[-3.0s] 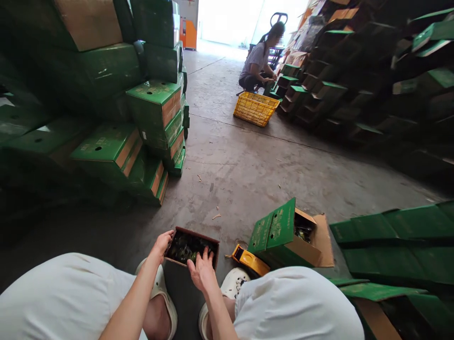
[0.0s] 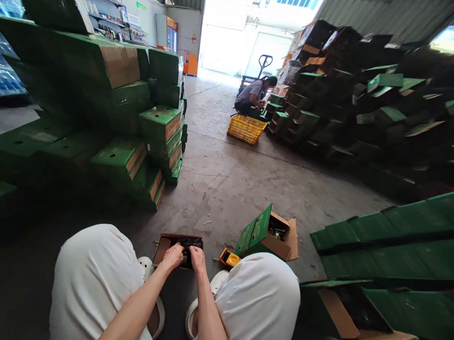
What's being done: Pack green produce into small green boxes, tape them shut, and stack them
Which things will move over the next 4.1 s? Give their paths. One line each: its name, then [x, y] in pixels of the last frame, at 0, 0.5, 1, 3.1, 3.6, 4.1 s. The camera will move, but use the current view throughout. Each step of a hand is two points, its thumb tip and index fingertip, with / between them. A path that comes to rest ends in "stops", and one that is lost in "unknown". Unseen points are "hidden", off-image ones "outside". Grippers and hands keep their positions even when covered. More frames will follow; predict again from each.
left hand: [179, 253]/[185, 252] [176, 257]/[177, 245] [180, 252]/[182, 248] [168, 239]/[167, 234] unknown
right hand: [192, 247]/[186, 254] [192, 252]/[192, 243] [191, 248]/[188, 246] [197, 247]/[201, 245] [195, 246]/[200, 235] [198, 248]/[200, 237]

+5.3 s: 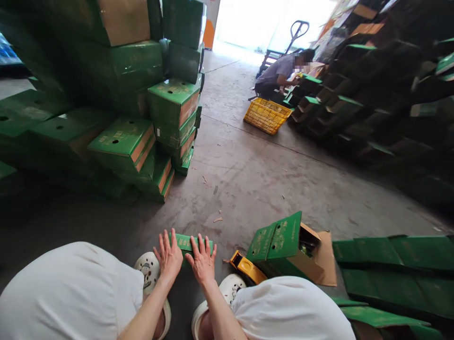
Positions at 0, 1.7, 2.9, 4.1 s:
yellow tape dispenser: [247, 267] [247, 267] [240, 272] [194, 243]
left hand: [177, 246]/[173, 230] [188, 268]/[197, 240] [187, 262]/[196, 240] [193, 259]/[200, 243]
right hand: [190, 252]/[191, 237] [207, 243]/[213, 236] [241, 270]/[243, 267] [201, 246]/[200, 246]

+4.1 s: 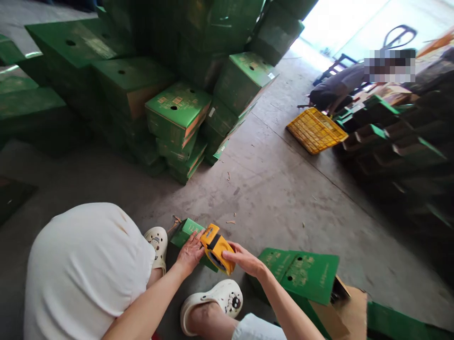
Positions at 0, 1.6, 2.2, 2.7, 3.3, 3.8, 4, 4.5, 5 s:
yellow tape dispenser: [218, 249] [209, 246] [204, 240] [212, 253] [207, 246] [208, 243] [208, 244] [209, 247] [211, 246]
left hand: [200, 255]/[211, 243] [197, 229]/[193, 231] [185, 221]/[183, 224] [154, 213]/[155, 216] [158, 214]/[160, 215] [170, 220]/[172, 220] [173, 222]/[174, 222] [175, 228]/[176, 224] [184, 225]/[184, 219]
right hand: [223, 254]/[217, 251] [216, 251]/[210, 253] [206, 241]/[206, 247] [212, 253]/[217, 257] [203, 243]/[215, 251] [207, 243]/[218, 250] stops

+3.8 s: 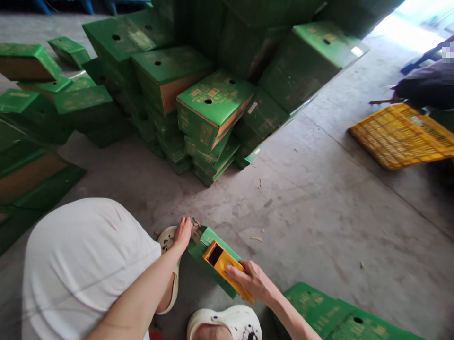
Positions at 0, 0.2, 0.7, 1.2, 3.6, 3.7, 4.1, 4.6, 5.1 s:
small green cardboard box: [214, 260] [215, 260] [216, 263] [217, 262] [223, 273] stops
yellow tape dispenser: [228, 271] [228, 271] [229, 275] [230, 273] [240, 289] [244, 294] [263, 314] [262, 314] outside
left hand: [189, 224]/[191, 224] [192, 227]/[193, 226] [193, 233]/[195, 230] [202, 233]/[204, 227] [202, 262]/[220, 239] [202, 273]/[220, 242] [204, 276]/[221, 245] [212, 290]/[234, 255] [223, 293]/[238, 267]
right hand: [227, 267]/[239, 279] [226, 268]/[239, 279] [227, 271]/[239, 283] [226, 270]/[241, 282] [233, 283]/[247, 295] unknown

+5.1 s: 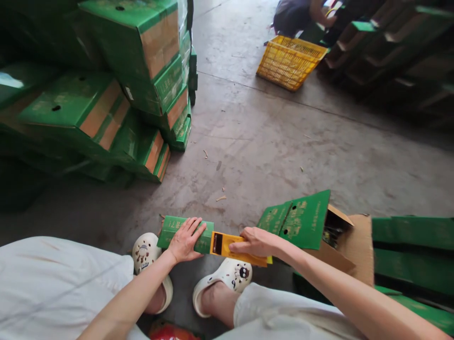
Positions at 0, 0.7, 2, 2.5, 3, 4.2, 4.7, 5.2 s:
small green cardboard box: [186, 235] [187, 236] [188, 237] [188, 236] [193, 235] [224, 210] stops
yellow tape dispenser: [239, 248] [239, 244] [241, 243] [228, 241] [239, 241] hidden hidden [251, 257]
left hand: [202, 252]/[206, 225] [203, 253]/[210, 227] [207, 259]/[213, 231] [206, 258]/[215, 233] [190, 256]/[206, 222] [222, 207]/[214, 209] [220, 210]/[211, 213] [205, 198]/[200, 201]
right hand: [227, 248]/[245, 252] [229, 245]/[242, 245] [233, 244]/[240, 238] [221, 243]/[225, 237] [239, 239]/[243, 243] unknown

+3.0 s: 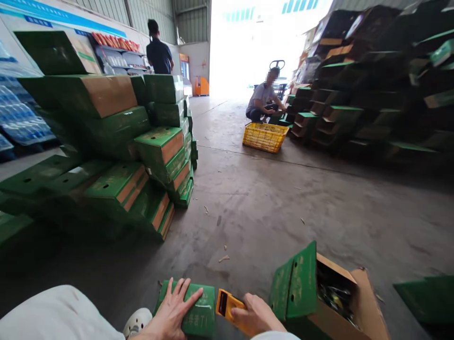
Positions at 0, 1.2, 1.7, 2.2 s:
small green cardboard box: [186, 308] [216, 268] stops
yellow tape dispenser: [236, 313] hidden hidden [248, 332]
left hand: outside/[201, 289] [215, 266]/[208, 270] [211, 267]/[203, 273] [197, 255]/[193, 259]

